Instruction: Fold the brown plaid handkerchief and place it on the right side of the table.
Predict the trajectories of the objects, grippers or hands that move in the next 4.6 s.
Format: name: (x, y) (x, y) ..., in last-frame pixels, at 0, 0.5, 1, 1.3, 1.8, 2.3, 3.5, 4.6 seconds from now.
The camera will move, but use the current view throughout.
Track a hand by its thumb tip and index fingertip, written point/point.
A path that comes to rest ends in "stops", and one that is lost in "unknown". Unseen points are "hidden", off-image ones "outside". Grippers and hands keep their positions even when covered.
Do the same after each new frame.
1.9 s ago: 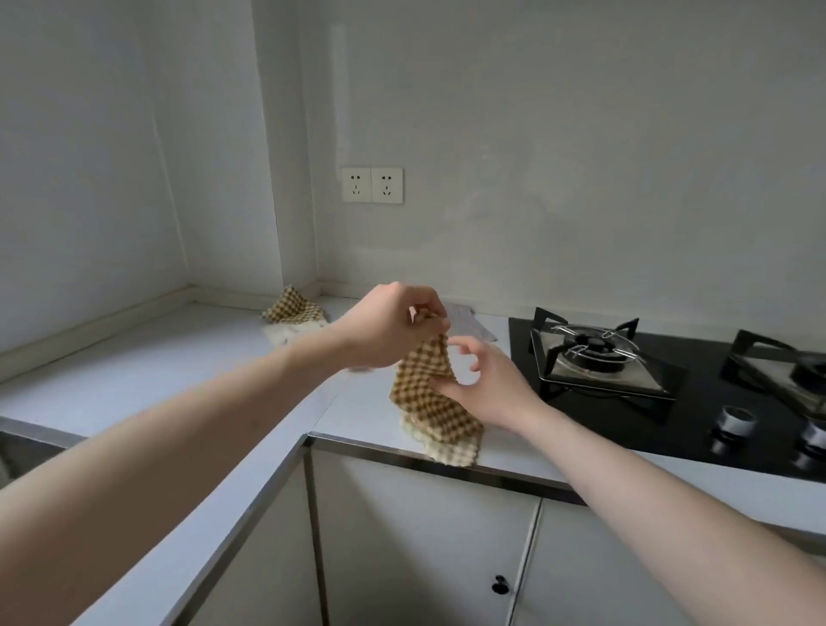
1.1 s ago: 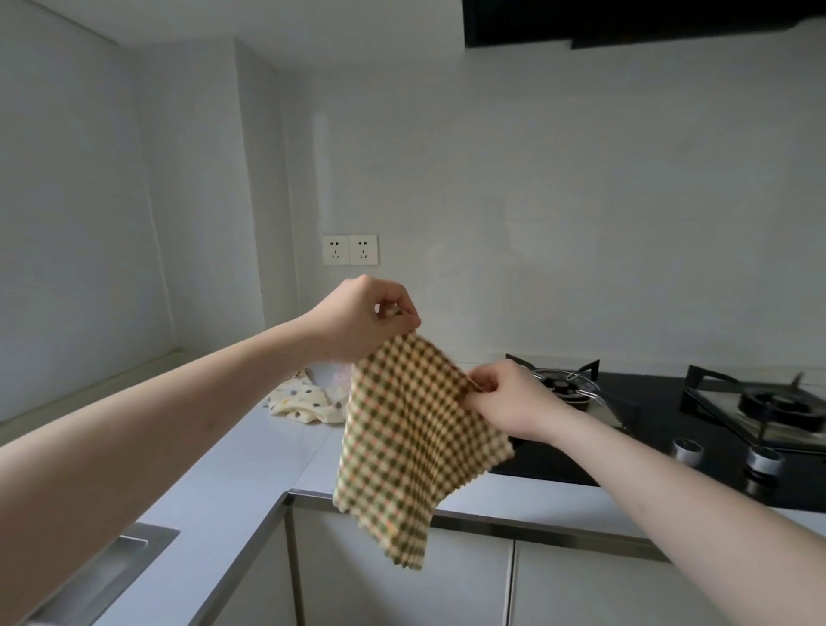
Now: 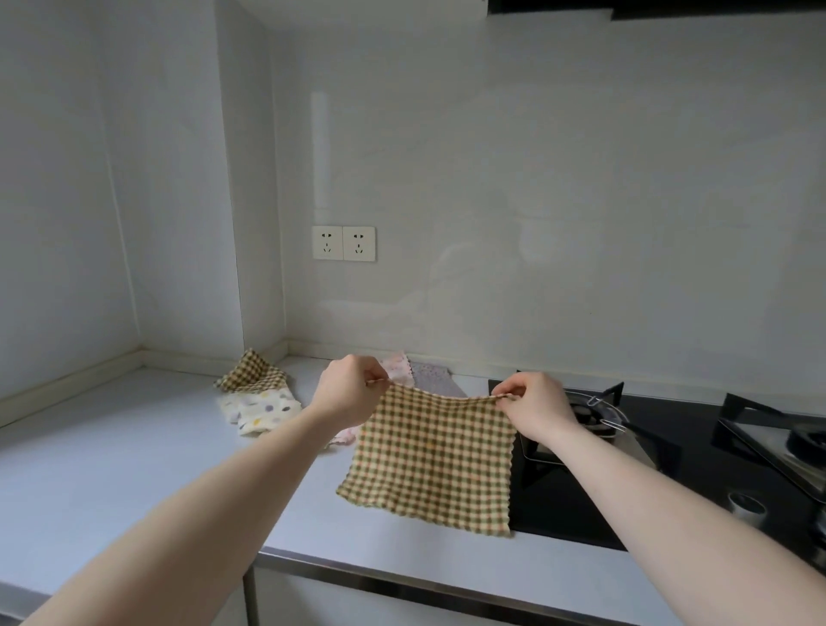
brown plaid handkerchief: (432, 458) (426, 485) (429, 491) (445, 489) (456, 494) (450, 502) (432, 505) (433, 481)
left hand: (383, 383)/(387, 384) (369, 448)/(370, 445) (375, 490)/(365, 487) (438, 503)/(430, 458) (450, 513)/(441, 480) (390, 483)/(389, 476) (399, 481)/(392, 478) (395, 476)/(401, 468)
right hand: (498, 401)/(491, 400) (490, 465)/(485, 467) (481, 498)/(486, 504) (487, 473)/(505, 452) (491, 477)/(494, 473) (488, 445)/(492, 427) (445, 485)/(451, 474) (472, 485)/(462, 480)

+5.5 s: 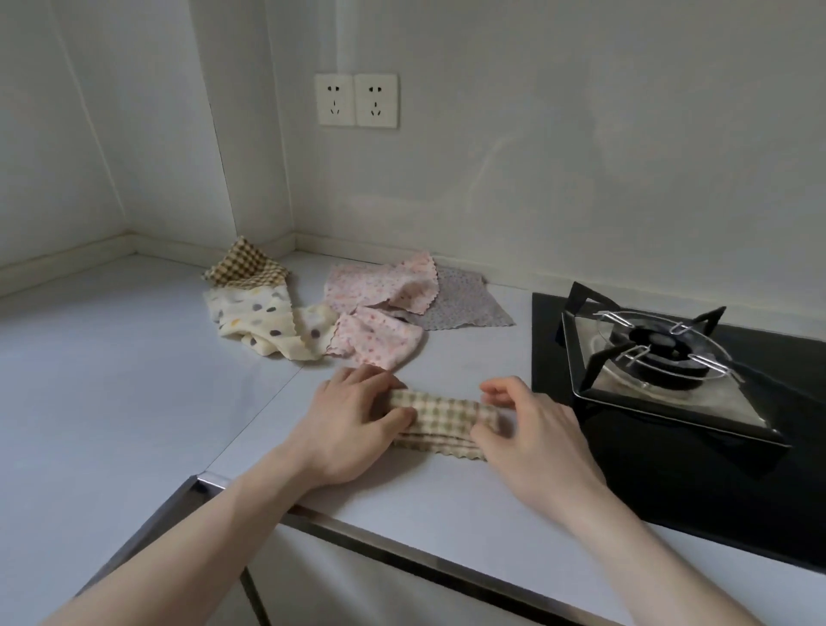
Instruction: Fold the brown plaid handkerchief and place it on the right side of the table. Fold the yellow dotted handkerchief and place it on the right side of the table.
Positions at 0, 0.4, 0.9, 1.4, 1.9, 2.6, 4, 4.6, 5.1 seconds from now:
brown plaid handkerchief: (439, 423) (471, 286) hidden hidden hidden hidden hidden hidden hidden
left hand: (409, 408)/(409, 390) (400, 404)/(399, 403) (618, 89)/(606, 100) unknown
right hand: (473, 421)/(478, 391) (481, 433)/(489, 428) outside unknown

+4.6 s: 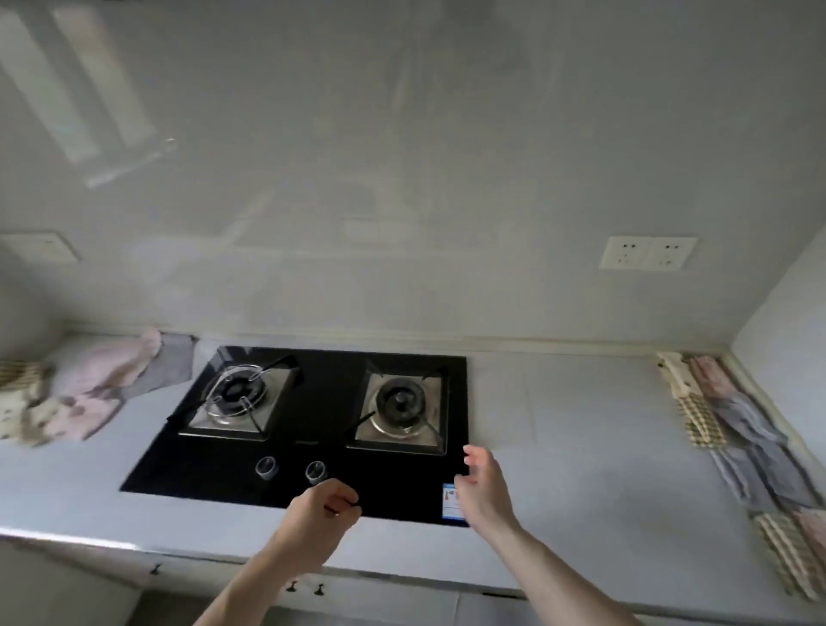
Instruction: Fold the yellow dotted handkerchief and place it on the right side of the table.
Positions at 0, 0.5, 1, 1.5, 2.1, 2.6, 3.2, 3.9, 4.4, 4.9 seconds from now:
yellow dotted handkerchief: (18, 423) (18, 423) (18, 423) (18, 423) (18, 423) (13, 427) outside outside (42, 491) (115, 494)
left hand: (356, 512)/(358, 504) (43, 603)/(41, 589) outside outside outside outside outside outside outside (8, 466)/(4, 474)
right hand: (461, 481)/(461, 451) (163, 523)/(158, 489) (20, 483)/(13, 464) outside outside outside outside outside (14, 441)/(17, 457) (85, 455)/(94, 457)

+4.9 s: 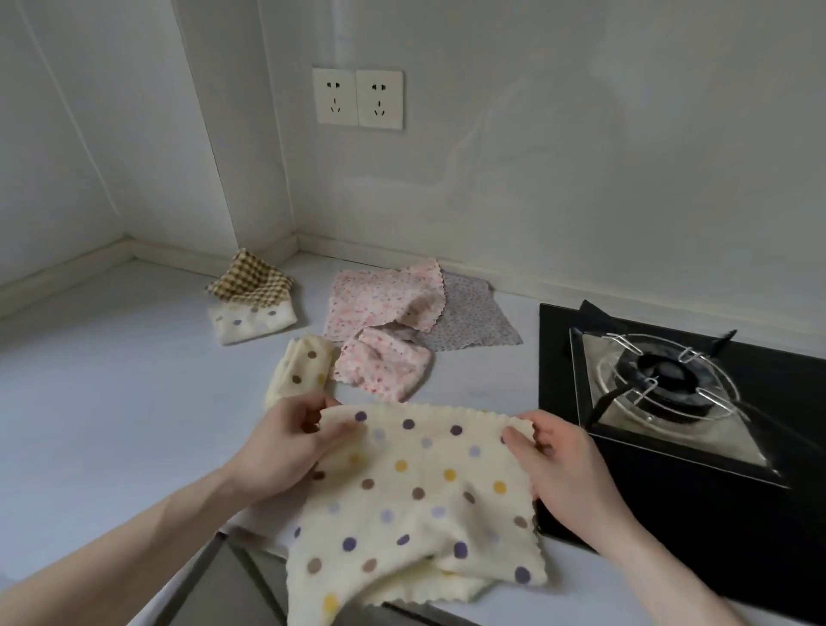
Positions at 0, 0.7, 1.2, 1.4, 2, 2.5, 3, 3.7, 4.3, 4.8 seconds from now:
yellow dotted handkerchief: (416, 503) (433, 366) (454, 428) (451, 520) (443, 469) (439, 462) (436, 454) (438, 449) (440, 446) (446, 448)
left hand: (359, 415)/(344, 429) (339, 312)/(312, 329) (333, 526)/(318, 520) outside (327, 501)/(310, 531) (355, 470)/(349, 448) (356, 447)/(350, 448) (362, 457)/(355, 456) (358, 454)/(353, 452) (359, 461)/(353, 457)
right hand: (503, 431)/(501, 438) (577, 337)/(585, 352) (618, 516)/(613, 541) (595, 623)/outside (539, 481)/(544, 473) (537, 463)/(545, 447) (529, 465)/(529, 468) (523, 469)/(527, 443) (526, 464)/(530, 443) (525, 471)/(530, 473)

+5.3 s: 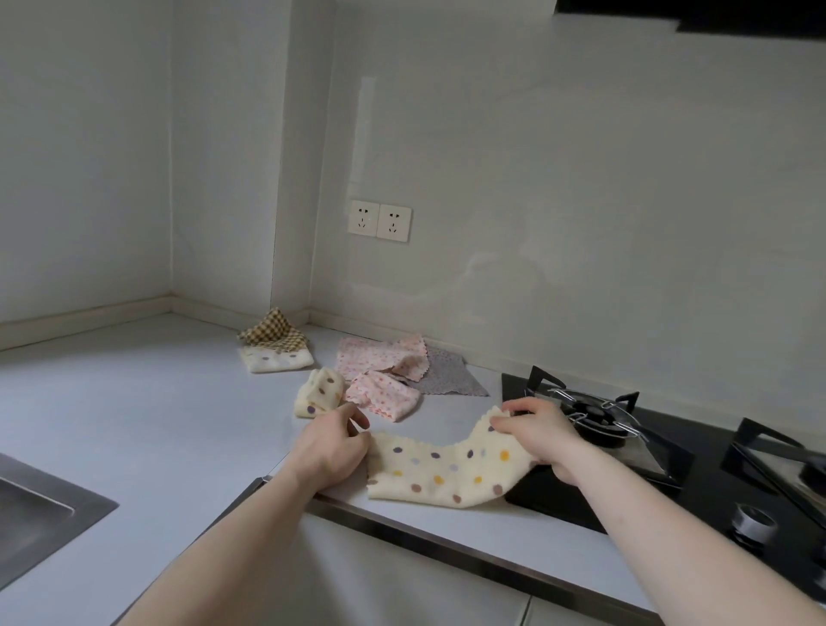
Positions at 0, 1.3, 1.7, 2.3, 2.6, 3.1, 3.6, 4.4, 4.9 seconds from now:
yellow dotted handkerchief: (441, 467) (406, 466) (412, 465) (411, 468) (408, 459) (412, 454) (406, 455) (404, 460) (438, 409)
left hand: (362, 436)/(368, 427) (387, 442)/(371, 435) (390, 444)/(380, 444) (378, 450)/(392, 424) (374, 437)/(385, 439) (380, 450)/(391, 442) (381, 436)/(365, 456) (384, 457)/(374, 445) (427, 391)/(412, 402)
right hand: (491, 422)/(497, 409) (432, 453)/(441, 429) (436, 451)/(433, 428) (446, 459)/(434, 442) (444, 451)/(435, 441) (459, 450)/(441, 448) (433, 450)/(443, 445) (430, 459)/(440, 453) (459, 413)/(461, 423)

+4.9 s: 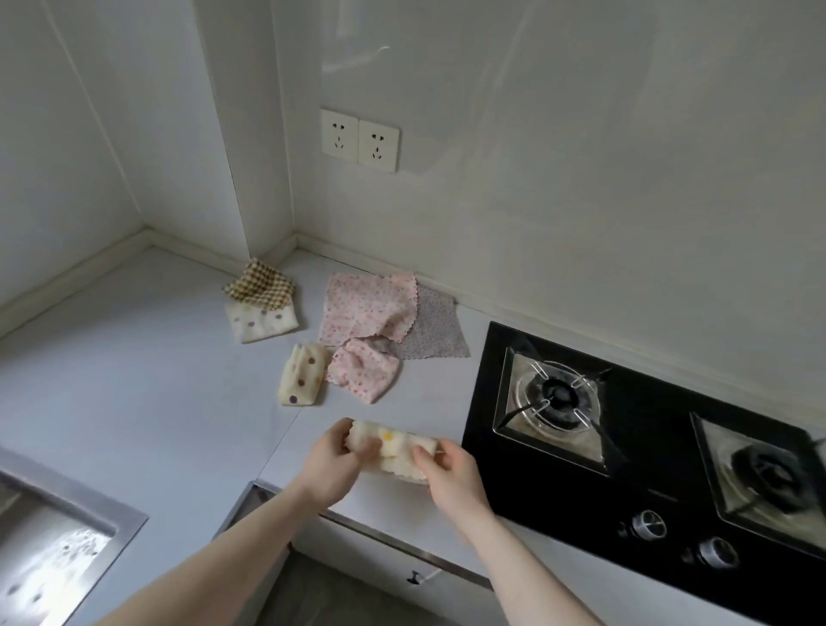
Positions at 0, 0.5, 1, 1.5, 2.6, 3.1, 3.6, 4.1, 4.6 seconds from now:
yellow dotted handkerchief: (392, 450) (519, 446) outside outside outside outside outside outside outside
left hand: (380, 442)/(368, 444) (485, 423)/(472, 430) outside outside outside outside outside outside outside
right hand: (412, 451)/(415, 454) (556, 466)/(557, 442) outside outside outside outside outside outside outside

